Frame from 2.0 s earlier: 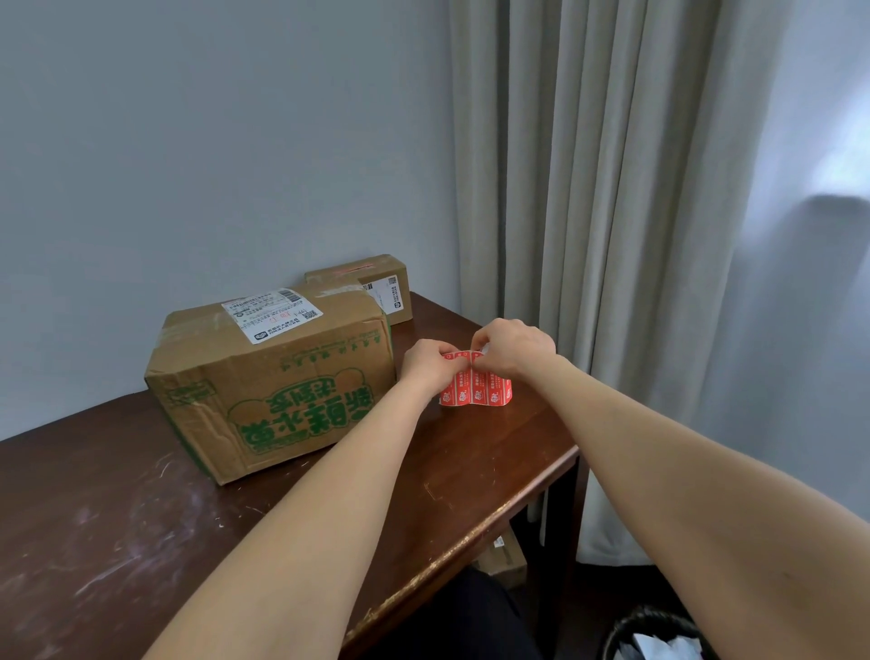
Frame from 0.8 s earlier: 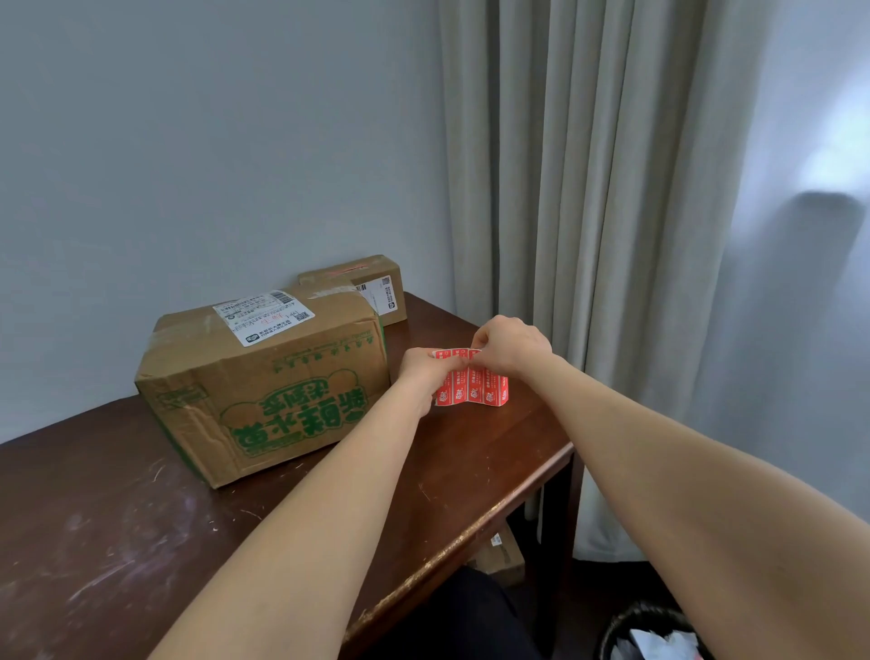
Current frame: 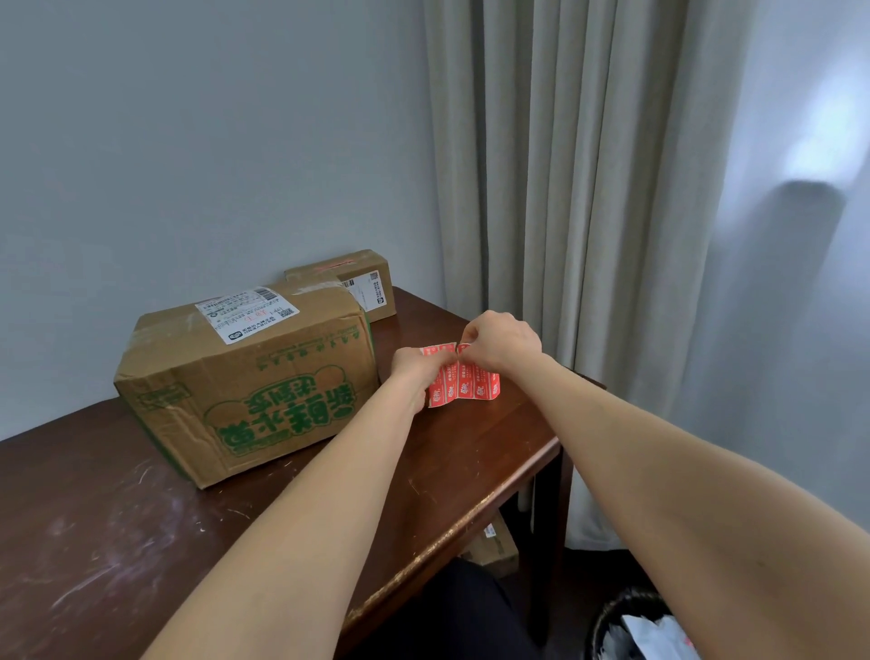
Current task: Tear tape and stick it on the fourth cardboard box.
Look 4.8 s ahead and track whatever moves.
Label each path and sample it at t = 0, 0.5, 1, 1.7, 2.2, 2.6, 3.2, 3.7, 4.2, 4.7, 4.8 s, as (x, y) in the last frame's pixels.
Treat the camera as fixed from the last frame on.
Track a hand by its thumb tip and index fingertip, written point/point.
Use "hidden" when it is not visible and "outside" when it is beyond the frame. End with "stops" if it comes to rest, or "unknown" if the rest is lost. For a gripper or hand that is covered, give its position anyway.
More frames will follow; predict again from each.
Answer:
red sticker strip with white backing: hidden hidden hidden hidden (441, 365) (421, 370) (423, 349) (419, 389) (374, 435) (382, 417) (383, 414)
left hand: (455, 349)/(425, 355) (456, 362)/(435, 360) (453, 355)/(431, 359) (457, 362)/(433, 361) (455, 374)/(439, 369) (429, 375)/(410, 371) (427, 354)/(418, 348) (425, 396)/(411, 381) (367, 447)/(369, 432) (347, 418)/(344, 408) (359, 425)/(356, 417)
right hand: (455, 347)/(461, 342) (456, 364)/(461, 337) (456, 357)/(460, 340) (457, 360)/(463, 337) (459, 366)/(460, 337) (462, 363)/(462, 337) (452, 368)/(468, 319) (427, 359)/(451, 315) (378, 413)/(388, 417) (407, 412)/(408, 417) (409, 409)/(410, 414)

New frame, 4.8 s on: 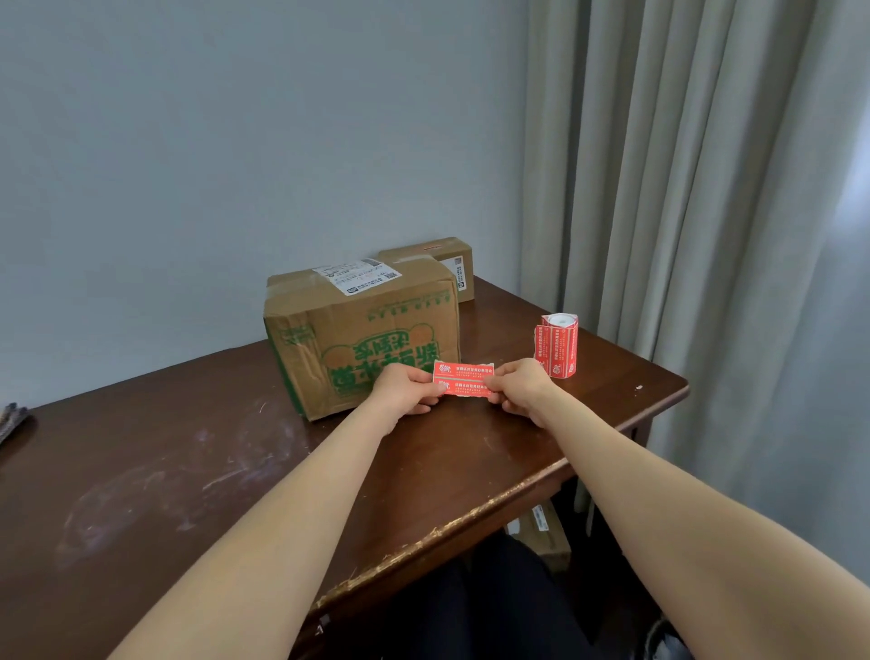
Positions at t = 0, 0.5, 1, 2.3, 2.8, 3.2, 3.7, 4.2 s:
red sticker strip with white backing: (464, 380) (464, 384) (455, 394) (459, 392) (471, 392) (467, 392) (464, 403) (463, 411)
single red sticker: hidden hidden hidden hidden (477, 367) (498, 348) (495, 311) (463, 265)
left hand: (442, 387)/(438, 380) (442, 389)/(441, 386) (446, 394)/(446, 390) (447, 397)/(450, 396) (448, 385)/(452, 396) (443, 398)/(446, 407) (434, 392)/(427, 401) (431, 293)/(430, 297)
right hand: (488, 379)/(488, 383) (482, 376)/(494, 373) (453, 378)/(449, 381) (461, 372)/(455, 377) (488, 352)/(484, 363) (517, 330)/(510, 337) (512, 303)/(503, 307) (468, 258)/(464, 270)

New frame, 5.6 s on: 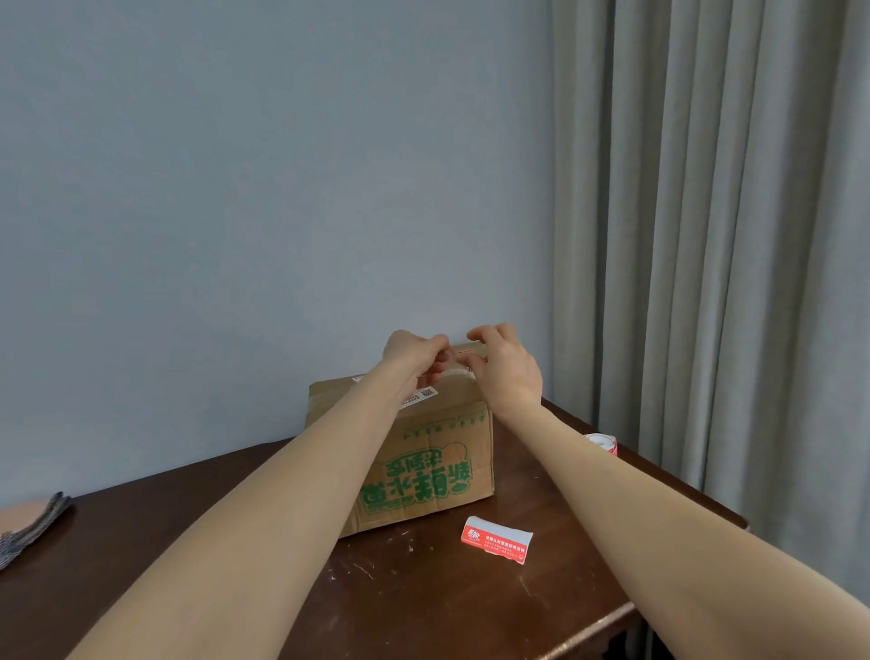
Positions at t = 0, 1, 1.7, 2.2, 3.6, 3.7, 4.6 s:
single red sticker: (455, 357) (452, 343) (450, 341) (448, 368) stops
left hand: (442, 348)/(447, 357) (422, 343)/(426, 344) (428, 333)/(426, 340) (424, 360)/(425, 376) (424, 367)/(415, 373) (425, 368)/(415, 374) (426, 373)/(437, 371)
right hand: (462, 349)/(472, 334) (480, 338)/(480, 352) (473, 333)/(478, 348) (465, 355)/(477, 367) (465, 364)/(474, 375) stops

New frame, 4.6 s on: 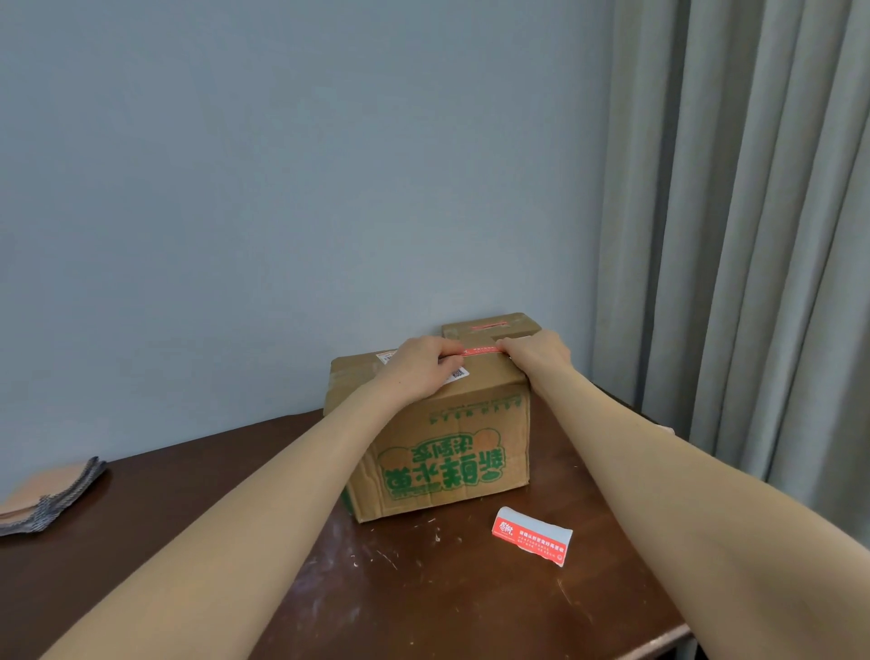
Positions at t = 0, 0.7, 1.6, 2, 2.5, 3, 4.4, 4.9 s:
left hand: (456, 352)/(468, 349) (448, 351)/(459, 343) (442, 352)/(457, 350) (443, 348)/(452, 345) (440, 357)/(449, 335) (453, 360)/(452, 345) (454, 360)/(455, 359) (454, 360)/(453, 350)
right hand: (500, 343)/(509, 353) (517, 366)/(520, 365) (514, 353)/(508, 363) (516, 346)/(507, 365) (484, 346)/(474, 334) (489, 350)/(491, 346) (494, 352)/(498, 360) (496, 350)/(511, 359)

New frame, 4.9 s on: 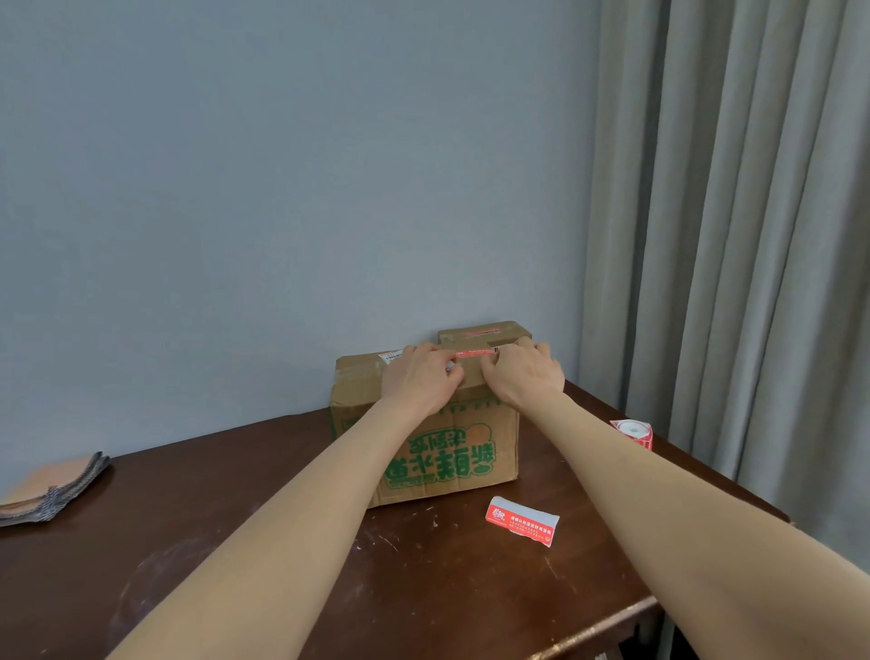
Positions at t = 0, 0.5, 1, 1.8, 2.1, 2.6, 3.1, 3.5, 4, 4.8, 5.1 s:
large cardboard box with green print: (430, 425) (430, 425) (430, 425) (430, 425) (430, 425) (425, 426) (396, 387) (396, 390) (405, 410) stops
left hand: (453, 358)/(452, 350) (453, 356)/(448, 346) (451, 355)/(453, 359) (441, 353)/(440, 351) (369, 349)/(345, 345) (328, 376)/(332, 403) (268, 317)/(303, 363) (273, 310)/(300, 349) (383, 358)/(323, 356) (372, 351)/(339, 363) (347, 339)/(332, 338)
right hand: (491, 350)/(505, 360) (482, 353)/(499, 370) (501, 355)/(502, 354) (499, 352)/(511, 367) (485, 338)/(506, 368) (465, 418)/(486, 395) (474, 300)/(480, 338) (458, 324)/(468, 336) (464, 353)/(477, 338) (461, 340)/(468, 334) (469, 333)/(469, 347)

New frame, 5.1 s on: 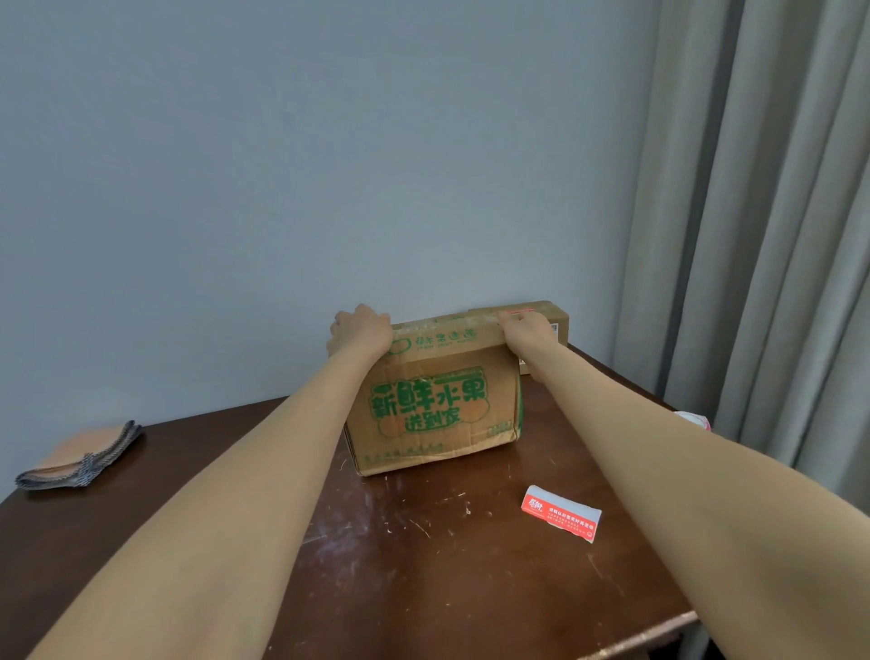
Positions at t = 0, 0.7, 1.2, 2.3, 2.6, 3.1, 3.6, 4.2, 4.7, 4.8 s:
red sticker strip with white backing: (561, 513) (561, 513) (561, 513) (547, 495) (539, 490) (538, 484) (524, 468) (520, 471) (540, 469) (541, 468)
left hand: (378, 315)/(361, 314) (523, 361)/(508, 402) (526, 472)/(498, 466) (509, 444)/(512, 468) (518, 456)/(511, 462) (512, 448)/(515, 442) (517, 462)/(517, 463) (533, 438)/(534, 443) (550, 436)/(556, 443) (547, 436)/(555, 443)
right hand: (508, 313)/(506, 327) (540, 395)/(551, 389) (550, 498)/(561, 478) (542, 488)/(548, 464) (532, 479)/(537, 467) (523, 475)/(524, 468) (538, 449)/(537, 450) (538, 457)/(532, 450) (550, 459)/(548, 454) (550, 453)/(548, 451)

